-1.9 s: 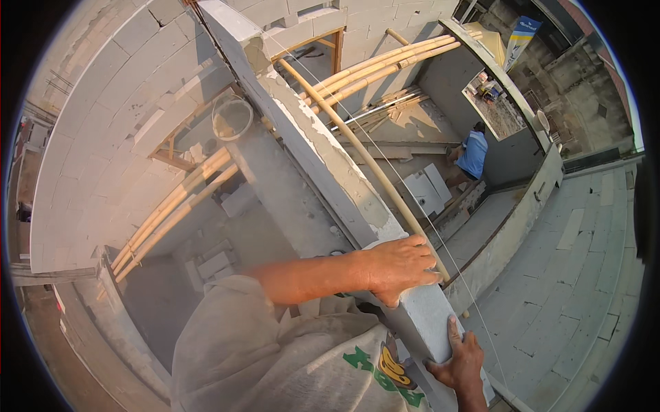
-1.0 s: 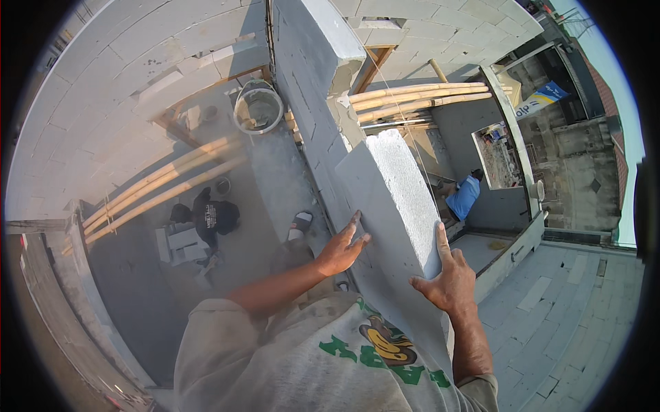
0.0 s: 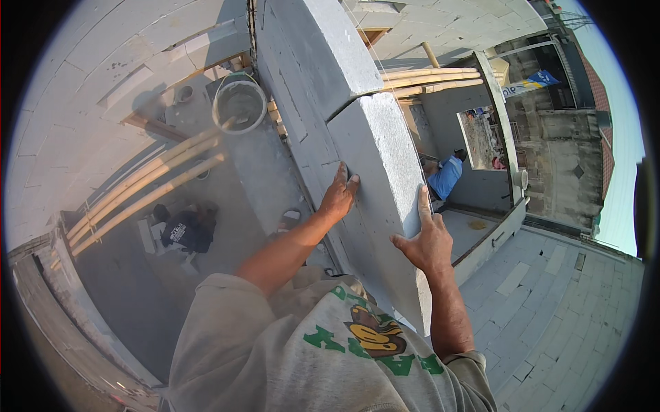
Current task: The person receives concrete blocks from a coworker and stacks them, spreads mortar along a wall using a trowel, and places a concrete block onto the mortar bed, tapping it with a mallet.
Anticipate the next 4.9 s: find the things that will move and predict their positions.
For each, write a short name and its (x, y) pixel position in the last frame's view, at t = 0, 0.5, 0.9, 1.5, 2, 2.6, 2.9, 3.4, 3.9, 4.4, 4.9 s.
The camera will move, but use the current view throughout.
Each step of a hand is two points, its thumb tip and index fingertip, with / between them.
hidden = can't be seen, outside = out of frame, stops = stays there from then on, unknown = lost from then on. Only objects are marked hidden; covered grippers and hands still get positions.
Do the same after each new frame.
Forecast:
white concrete block: (384, 180) (384, 177) (376, 167) (370, 234) (378, 236) (375, 231) (374, 228) (376, 224) (372, 225) (357, 211) (382, 228)
left hand: (355, 178)/(341, 169) (355, 179)/(341, 169) (355, 153)/(331, 144) (355, 87)/(336, 56) (347, 85)/(334, 58) (352, 88)/(339, 60) (353, 87)/(339, 60) (355, 96)/(343, 68) (347, 97)/(341, 71) unknown
right hand: (397, 241)/(426, 191) (396, 241)/(424, 192) (391, 238)/(418, 190) (421, 337)/(432, 335) (375, 297)/(398, 286) (370, 294)/(389, 282) (368, 290)/(383, 279) (368, 290)/(381, 279) (365, 289)/(377, 279) (369, 289)/(379, 279) (372, 289)/(382, 282)

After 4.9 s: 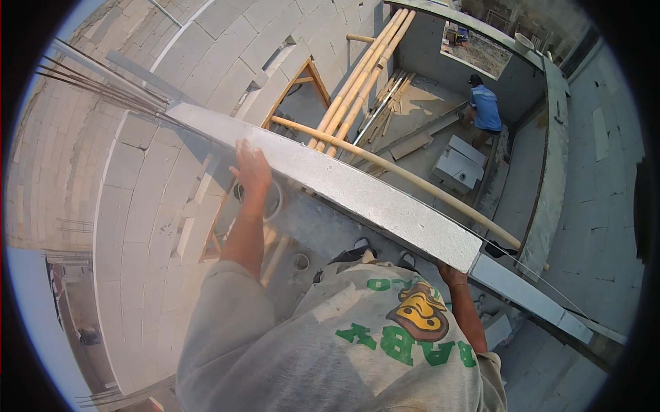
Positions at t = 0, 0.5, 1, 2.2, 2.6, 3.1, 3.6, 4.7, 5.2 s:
white concrete block: (371, 199) (371, 199) (368, 200) (370, 202) (367, 200) (368, 196) (386, 203) (442, 242) (442, 242)
green-handled mallet: (470, 295) (470, 295) (470, 295) (470, 295) (470, 295) (470, 295) (470, 295) (470, 295) (477, 313)
left hand: (257, 150)/(244, 141) (257, 150)/(244, 141) (257, 150)/(244, 140) (249, 151)/(238, 140) (258, 152)/(246, 141) (257, 151)/(247, 139) (255, 147)/(245, 137) (297, 215)/(290, 216) (378, 171)/(372, 169)
right hand: (436, 257)/(441, 245) (436, 260)/(443, 245) (436, 259)/(441, 245) (433, 257)/(438, 239) (438, 260)/(442, 249) (438, 257)/(441, 246) (439, 254)/(450, 235) (451, 313)/(449, 316) (445, 303)/(445, 305)

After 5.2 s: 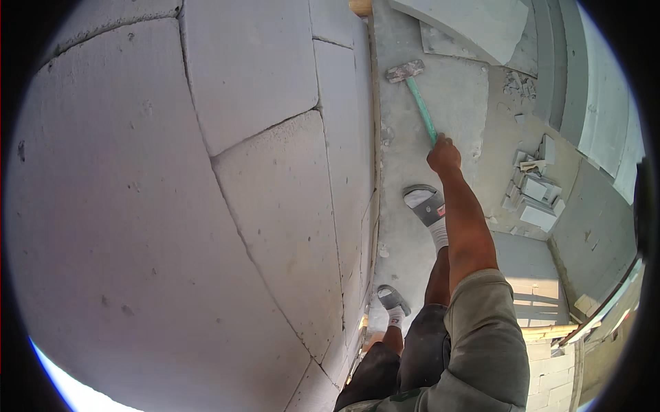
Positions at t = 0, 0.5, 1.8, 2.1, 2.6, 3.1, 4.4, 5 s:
green-handled mallet: (419, 101) (477, 186) outside outside outside outside outside outside
left hand: (282, 386)/(285, 387) outside outside outside outside outside outside outside
right hand: (432, 149)/(438, 141) (499, 252)/(513, 241) outside outside outside outside outside outside

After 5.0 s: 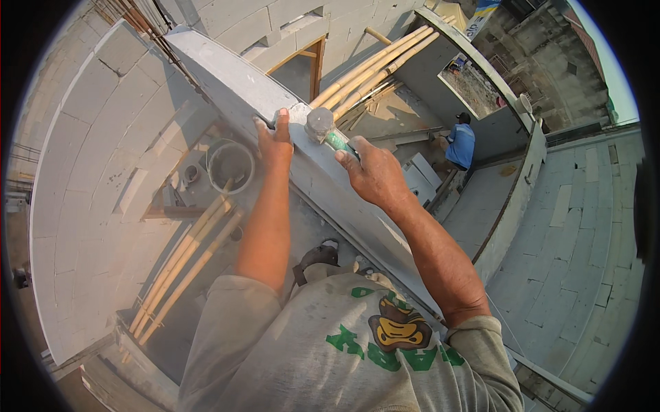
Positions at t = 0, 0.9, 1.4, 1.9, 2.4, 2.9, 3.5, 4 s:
white concrete block: (363, 201) (355, 189) (349, 195) (358, 189) (365, 206) (352, 205) (373, 219) (375, 221)
green-handled mallet: (340, 146) (345, 130) (336, 132) (367, 157) (501, 298) (443, 358) (427, 352) (416, 348)
left hand: (283, 110)/(255, 115) (283, 110)/(255, 118) (283, 111)/(256, 116) (284, 110)/(259, 116) (274, 104)/(247, 109) (266, 117)/(248, 106) (343, 149)/(335, 131) (338, 147)/(329, 133)
right hand: (340, 156)/(355, 153) (345, 137)/(356, 151) (340, 145)/(347, 149) (373, 168)/(374, 181) (509, 298)/(499, 300) (449, 356)/(443, 360) (365, 367)/(366, 371) (414, 352)/(409, 358)

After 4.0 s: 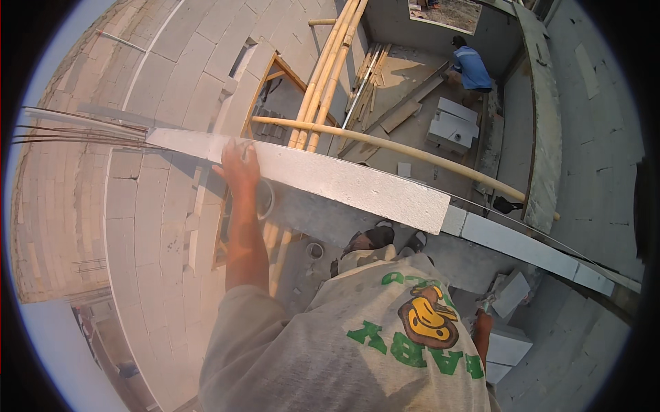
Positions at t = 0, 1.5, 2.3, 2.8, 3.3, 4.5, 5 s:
white concrete block: (345, 183) (366, 182) stops
green-handled mallet: (487, 302) hidden (467, 315) (501, 308) (510, 297) hidden hidden
left hand: (252, 148)/(245, 142) (397, 133)/(403, 118) (571, 185)/(567, 159) (567, 162)/(565, 146) (547, 116)/(546, 97) (272, 263)/(272, 262) (260, 248)/(263, 250)
right hand: (480, 308)/(477, 317) (380, 331)/(381, 332) (450, 317)/(445, 318) (484, 307)/(479, 307) (483, 306)/(477, 308) (207, 77)/(234, 64) (238, 216)/(245, 214)

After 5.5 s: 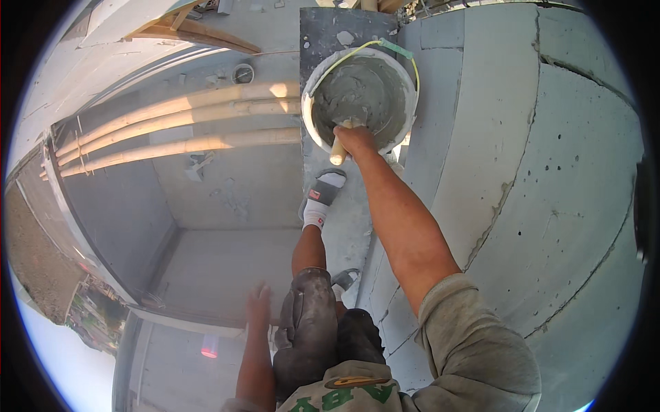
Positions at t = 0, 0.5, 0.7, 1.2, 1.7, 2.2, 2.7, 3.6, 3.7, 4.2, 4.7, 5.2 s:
wooden-handled trowel: (343, 129) (376, 107) (332, 110) (342, 108) (348, 119) (382, 163) (484, 381) outside outside outside outside (389, 390)
left hand: (267, 287)/(263, 283) (262, 267)/(260, 262) (262, 275)/(261, 272) (270, 269)/(269, 265) (266, 259)/(265, 255) (259, 263)/(258, 252) (245, 273)/(238, 249) outside outside outside outside outside
right hand: (337, 128)/(347, 136) (368, 133)/(380, 120) (338, 147)/(348, 132) (352, 137)/(355, 129) (370, 157)/(374, 147) (376, 218)/(381, 220) outside/(432, 382) outside outside outside outside (374, 405)/(377, 403)

